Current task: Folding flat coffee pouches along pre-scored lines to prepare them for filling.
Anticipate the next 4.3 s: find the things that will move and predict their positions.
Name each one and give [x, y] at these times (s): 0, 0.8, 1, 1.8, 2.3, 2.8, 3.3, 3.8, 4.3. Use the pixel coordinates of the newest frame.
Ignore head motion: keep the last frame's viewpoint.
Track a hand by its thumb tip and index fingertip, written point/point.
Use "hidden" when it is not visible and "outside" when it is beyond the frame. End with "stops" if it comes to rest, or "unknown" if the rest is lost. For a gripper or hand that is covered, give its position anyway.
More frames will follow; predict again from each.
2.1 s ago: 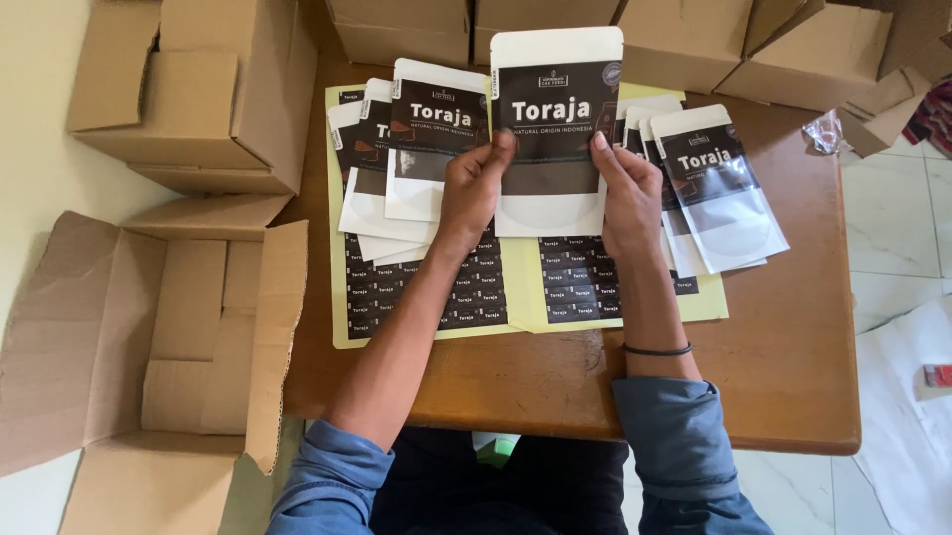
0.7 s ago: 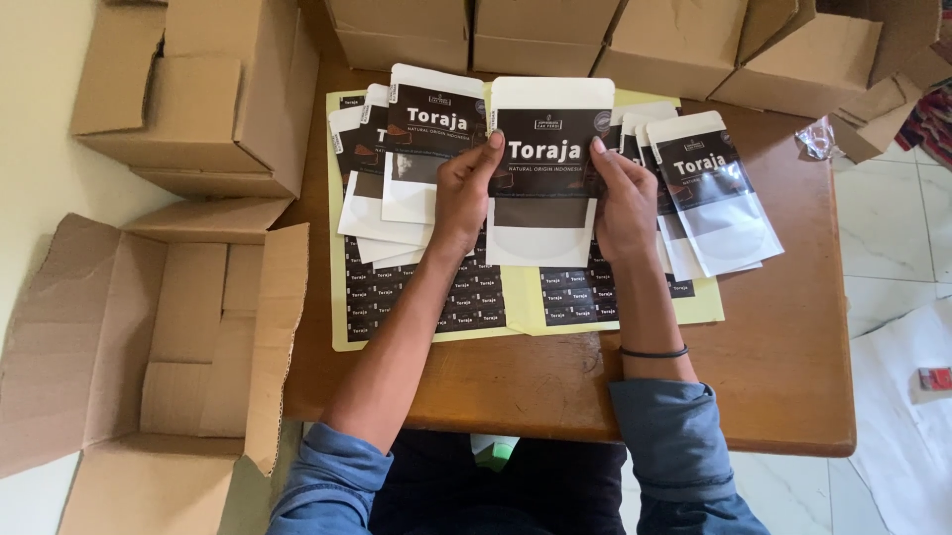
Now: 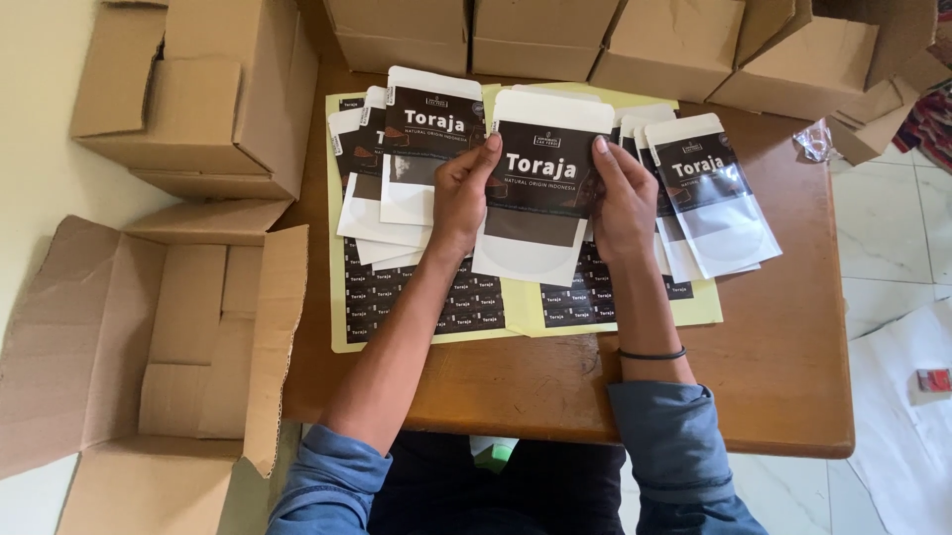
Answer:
black and white Toraja coffee pouch: [540, 189] [538, 197] [540, 204] [530, 212] [533, 223] [532, 226] [529, 228] [532, 239] [531, 241]
left hand: [497, 142]/[508, 158] [496, 137]/[505, 131] [488, 133]/[504, 138] [477, 151]/[482, 121] [538, 175]/[524, 161] [536, 161]/[524, 168] [516, 147]/[515, 172] [536, 165]/[525, 168] [538, 165]/[529, 166]
right hand: [593, 141]/[581, 144] [594, 145]/[582, 148] [598, 149]/[587, 153] [588, 142]/[571, 158] [547, 163]/[556, 175] [542, 164]/[552, 172] [550, 158]/[552, 171] [539, 165]/[549, 173] [540, 167]/[549, 173]

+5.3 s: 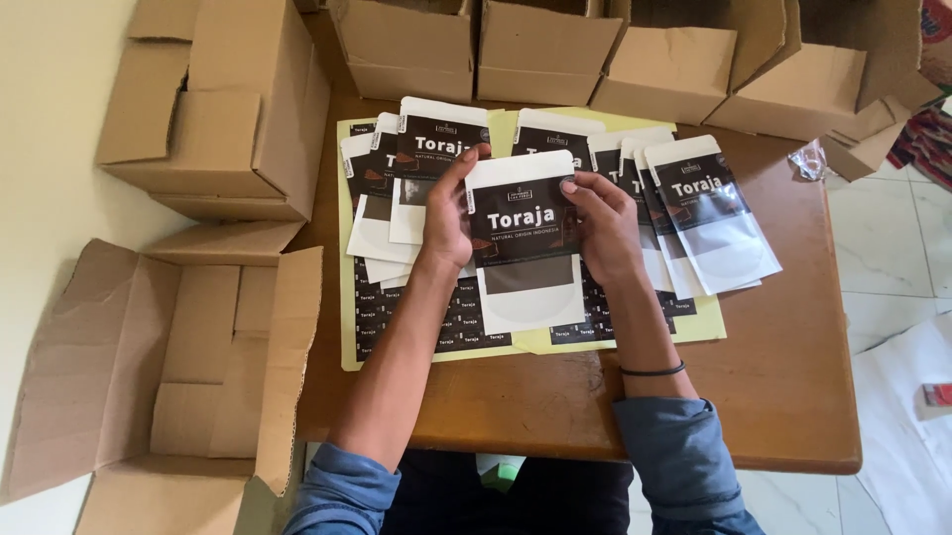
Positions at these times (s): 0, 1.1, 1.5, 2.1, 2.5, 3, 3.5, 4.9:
black and white Toraja coffee pouch: [525, 242] [544, 237] [542, 245] [538, 247] [535, 249] [534, 248] [534, 250] [540, 254]
left hand: [475, 151]/[489, 147] [500, 162]/[490, 156] [497, 154]/[504, 191] [495, 160]/[499, 203] [497, 161]/[497, 205] [497, 164]/[503, 208] [499, 166]/[503, 209] [522, 179]/[520, 212]
right hand: [568, 185]/[565, 180] [594, 169]/[590, 188] [587, 173]/[583, 191] [581, 172]/[575, 192] [577, 171]/[566, 193] [575, 168]/[558, 192] [575, 168]/[557, 198] [548, 182]/[557, 203]

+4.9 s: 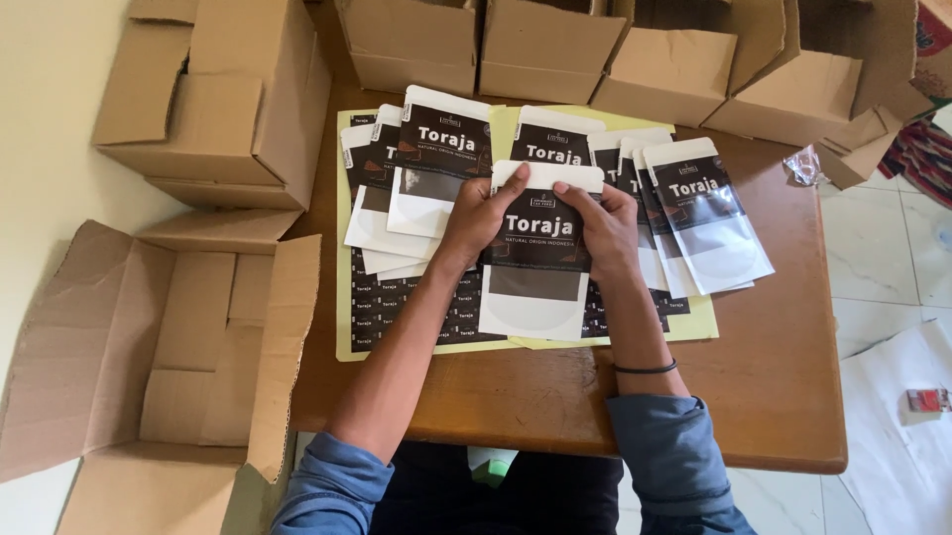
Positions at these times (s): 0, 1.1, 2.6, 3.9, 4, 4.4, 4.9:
left hand: [522, 175]/[519, 208] [550, 186]/[539, 190] [541, 184]/[529, 187] [542, 184]/[528, 185] [543, 184]/[529, 184] [537, 183]/[527, 178] [514, 185]/[507, 184]

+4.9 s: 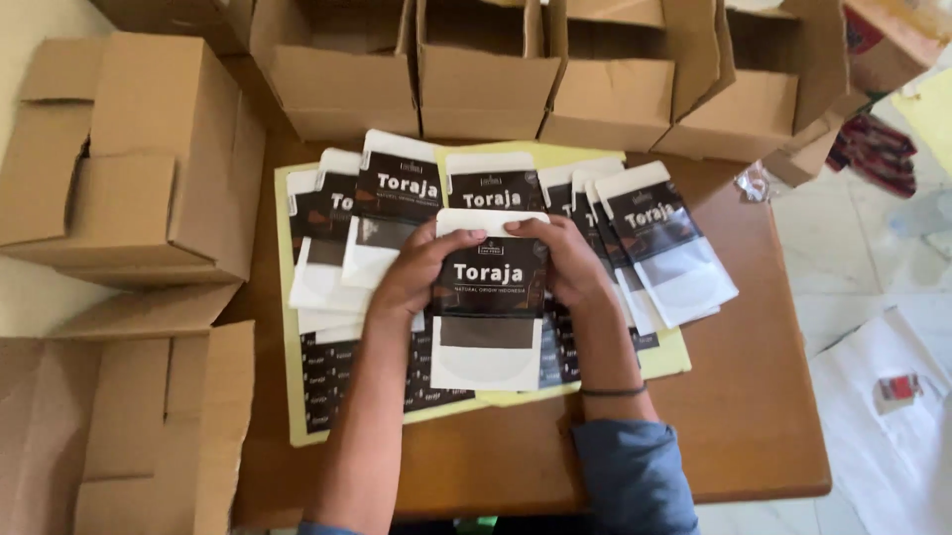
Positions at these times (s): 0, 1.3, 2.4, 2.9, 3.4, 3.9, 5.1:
black and white Toraja coffee pouch: [489, 297] [490, 278] stops
left hand: [469, 239]/[464, 235] [487, 222]/[473, 200] [490, 225]/[473, 195] [484, 218]/[469, 193] stops
right hand: [504, 232]/[505, 236] [507, 215]/[510, 219] [494, 212]/[507, 225] [498, 211]/[511, 222] stops

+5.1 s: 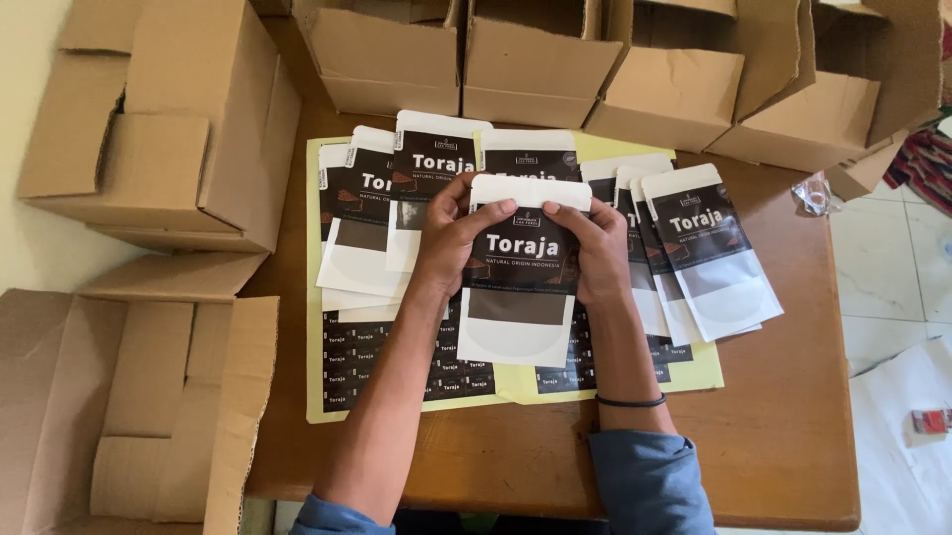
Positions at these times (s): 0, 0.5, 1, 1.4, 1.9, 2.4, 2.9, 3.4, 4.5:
left hand: [515, 208]/[497, 183] [516, 209]/[499, 182] [516, 209]/[496, 183] [515, 207]/[496, 184] [528, 202]/[503, 186] [527, 200]/[517, 201] stops

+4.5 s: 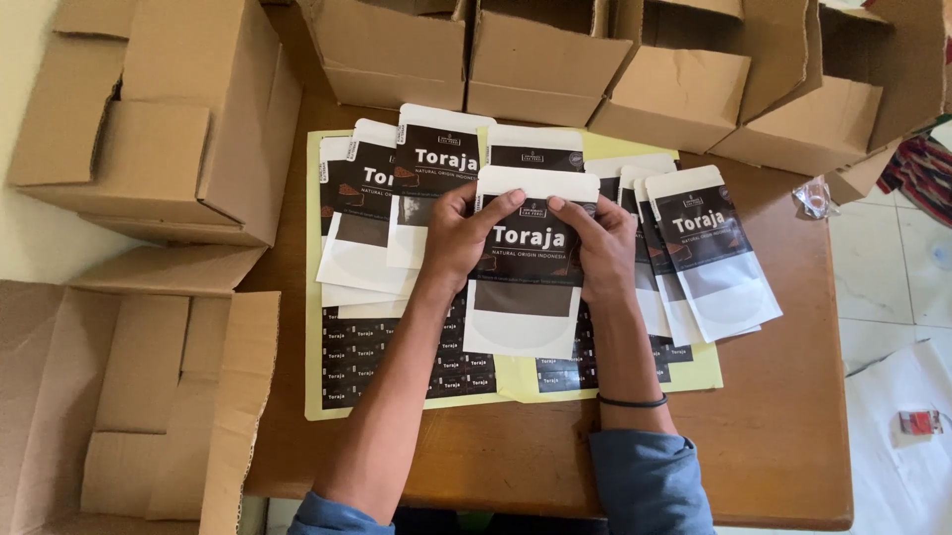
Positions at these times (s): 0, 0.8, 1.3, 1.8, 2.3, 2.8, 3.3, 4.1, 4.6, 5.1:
black and white Toraja coffee pouch: [530, 262] [527, 259] [528, 247] [529, 252] [527, 256] [534, 238] [531, 228] [528, 209] [535, 191] [544, 175]
left hand: [530, 191]/[519, 193] [500, 186]/[498, 216] [535, 215]/[519, 200] [539, 221]/[527, 204] [523, 197]/[515, 210] [508, 179]/[503, 221] [540, 203]/[520, 223] [543, 202]/[517, 219] [544, 205]/[522, 214] [545, 212]/[532, 204]
right hand: [543, 197]/[551, 207] [573, 183]/[565, 206] [538, 205]/[550, 208] [537, 201]/[551, 210] [541, 195]/[550, 212] [567, 185]/[562, 213] [535, 199]/[548, 208] [530, 204]/[542, 209] [532, 203]/[541, 198] [539, 202]/[553, 197]

